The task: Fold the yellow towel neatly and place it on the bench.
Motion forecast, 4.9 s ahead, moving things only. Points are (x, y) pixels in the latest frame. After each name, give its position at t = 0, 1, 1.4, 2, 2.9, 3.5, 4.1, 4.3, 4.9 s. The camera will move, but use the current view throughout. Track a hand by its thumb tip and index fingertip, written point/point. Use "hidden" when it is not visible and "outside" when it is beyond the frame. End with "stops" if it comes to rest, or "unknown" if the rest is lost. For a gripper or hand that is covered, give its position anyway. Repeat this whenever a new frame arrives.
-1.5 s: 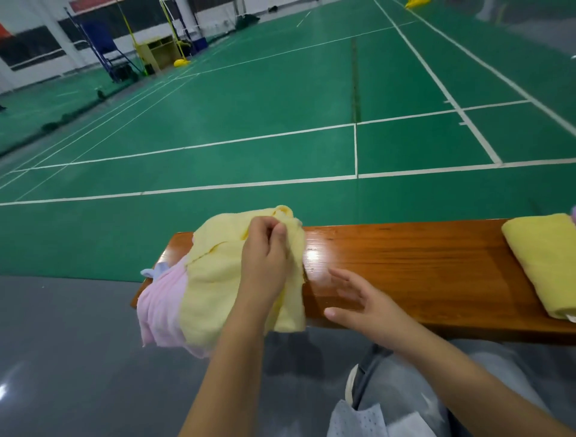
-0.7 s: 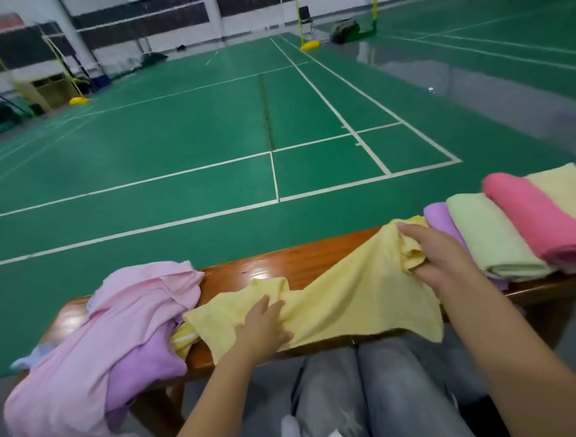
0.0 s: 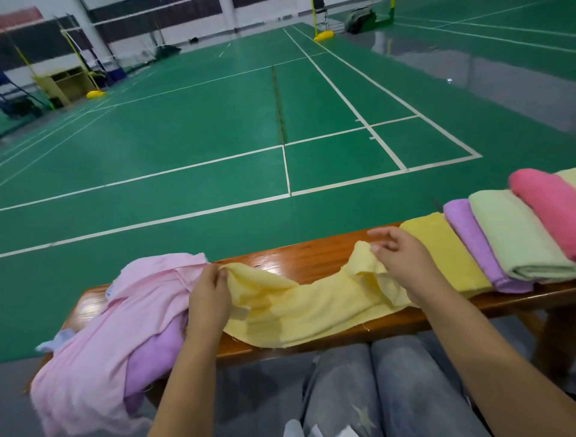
pale yellow towel: (311, 306) (320, 303) (323, 307) (322, 286) (316, 287) (331, 292) (362, 285) (359, 286) (337, 288)
left hand: (220, 267)/(227, 269) (272, 335)/(263, 282) (268, 313)/(277, 306) (249, 300)/(246, 303) (268, 246)/(264, 240) (324, 263)/(335, 260) (329, 263)/(329, 248) (326, 263)/(329, 255) (340, 280)/(337, 293)
right hand: (373, 244)/(368, 230) (375, 340)/(360, 299) (381, 282)/(382, 277) (406, 250)/(411, 252) (357, 245)/(355, 231) (355, 294)/(336, 240) (385, 234)/(391, 238) (388, 234)/(393, 233) (350, 274)/(349, 282)

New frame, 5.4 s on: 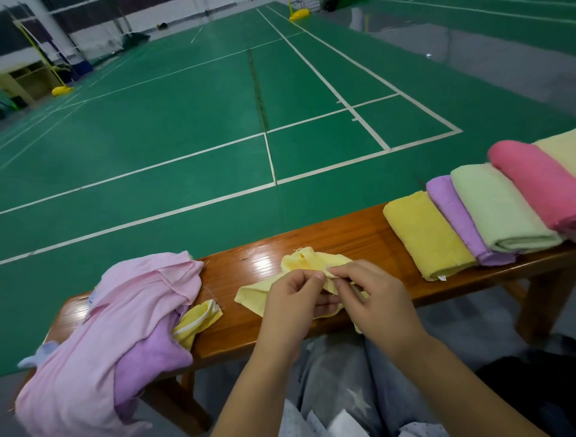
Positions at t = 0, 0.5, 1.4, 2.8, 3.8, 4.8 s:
pale yellow towel: (315, 270) (330, 292) (305, 169) (319, 282) (305, 164) (316, 267)
left hand: (321, 273)/(333, 281) (284, 255)/(293, 247) (187, 117)/(191, 122) (236, 355)/(249, 343) (125, 125)/(129, 112) (274, 206)/(268, 211)
right hand: (336, 280)/(325, 270) (361, 279)/(364, 276) (387, 86)/(394, 78) (418, 326)/(415, 322) (460, 23)/(474, 4) (332, 177)/(346, 175)

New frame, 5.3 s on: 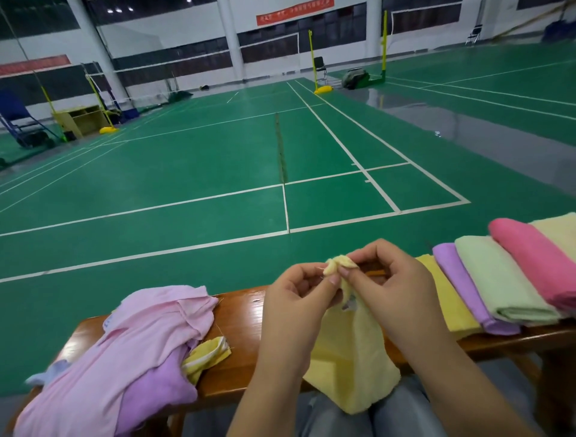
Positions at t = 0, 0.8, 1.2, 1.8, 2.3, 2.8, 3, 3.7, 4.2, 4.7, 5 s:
pale yellow towel: (349, 342) (352, 344) (357, 345) (358, 345) (358, 328) (352, 313) (341, 292) (347, 331) (343, 295) (354, 353) (345, 341)
left hand: (340, 276)/(339, 269) (342, 277)/(349, 267) (350, 280)/(359, 269) (344, 302)/(371, 273) (323, 307)/(306, 257) (302, 267)/(297, 242) (302, 261)/(298, 257) (288, 247)/(291, 234) (308, 322)/(314, 315) (320, 372)/(323, 369) (310, 310)/(310, 313)
right hand: (336, 267)/(345, 264) (347, 273)/(348, 267) (347, 274)/(358, 271) (342, 283)/(356, 270) (359, 259)/(367, 249) (393, 222)/(401, 213) (395, 224)/(404, 211) (374, 225)/(377, 220) (390, 301)/(380, 291) (402, 369)/(395, 366) (365, 297)/(364, 299)

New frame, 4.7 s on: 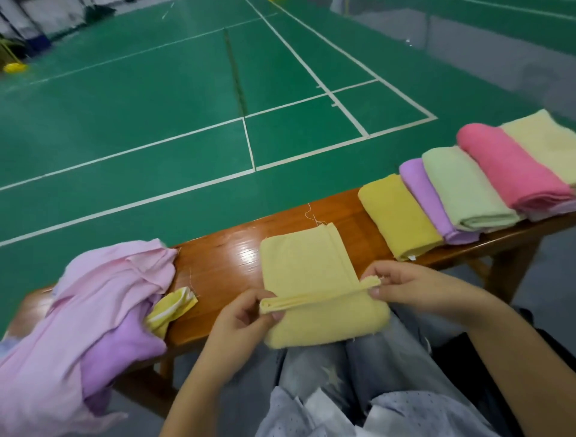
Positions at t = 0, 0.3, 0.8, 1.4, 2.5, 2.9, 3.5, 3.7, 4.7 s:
pale yellow towel: (317, 287) (311, 275) (311, 273) (304, 267) (316, 281) (314, 278) (284, 289) (282, 293) (390, 200)
left hand: (283, 311)/(285, 308) (271, 249)/(271, 252) (267, 236)/(261, 239) (308, 332)/(301, 276) (279, 268)/(273, 275) (273, 261)/(269, 270) (253, 306)/(258, 319) (281, 309)/(286, 315) (388, 197)/(377, 192)
right hand: (366, 294)/(360, 292) (329, 227)/(329, 229) (328, 223)/(332, 225) (320, 288)/(321, 268) (341, 260)/(352, 265) (344, 255)/(354, 260) (311, 291)/(319, 287) (305, 303)/(313, 301) (421, 219)/(436, 216)

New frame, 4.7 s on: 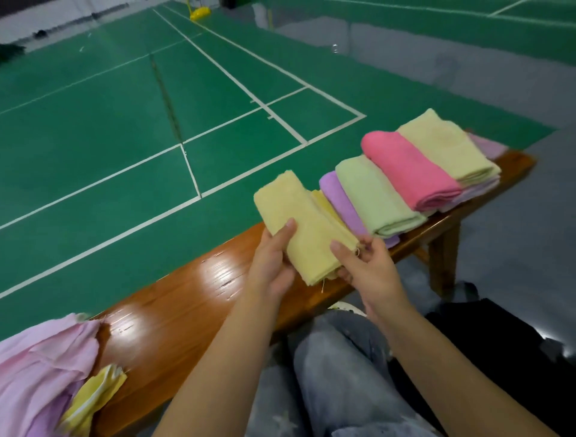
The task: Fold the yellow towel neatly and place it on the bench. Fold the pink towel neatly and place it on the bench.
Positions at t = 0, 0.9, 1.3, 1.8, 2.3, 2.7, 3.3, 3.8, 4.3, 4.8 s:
pale yellow towel: (304, 225) (321, 227) stops
light pink towel: (40, 365) (40, 365) (40, 365) outside outside (86, 410) (184, 304) (193, 325) (198, 322) (202, 325)
left hand: (300, 224)/(295, 217) (285, 255)/(267, 246) (120, 378)/(108, 372) outside outside (50, 306)/(42, 315) (125, 230)/(123, 236) (162, 326)/(156, 330) (170, 354)/(159, 363) (163, 359)/(166, 360)
right hand: (332, 243)/(347, 235) (296, 302)/(300, 305) (162, 368)/(171, 367) (120, 385)/(132, 387) (86, 404)/(91, 375) (163, 333)/(179, 264) (217, 199)/(241, 219) (235, 265)/(238, 245) (290, 323)/(281, 310) (314, 320)/(292, 307)

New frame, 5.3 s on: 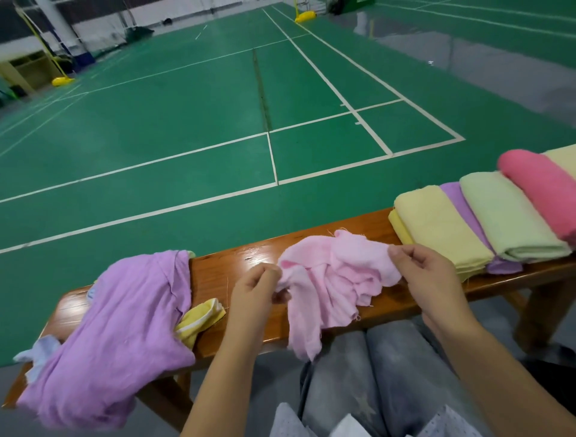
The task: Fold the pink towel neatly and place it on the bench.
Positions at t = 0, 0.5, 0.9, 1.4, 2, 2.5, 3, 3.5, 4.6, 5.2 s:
light pink towel: (331, 281) (340, 270) (344, 286) (344, 282) (351, 276) (349, 293) (327, 297) (331, 299) stops
left hand: (277, 270)/(288, 282) (339, 284)/(351, 300) (329, 276)/(342, 293) (327, 271)/(338, 284) (337, 276)/(349, 298) (313, 253)/(317, 257) (263, 298)/(262, 292) (290, 297)/(289, 294) (247, 298)/(250, 298) (253, 300)/(262, 290)
right hand: (392, 245)/(385, 251) (353, 285)/(343, 260) (374, 272)/(368, 257) (348, 297)/(340, 283) (365, 300)/(354, 290) (393, 301)/(395, 294) (375, 282)/(373, 276) (375, 300)/(372, 293) (406, 295)/(396, 292) (409, 285)/(403, 282)

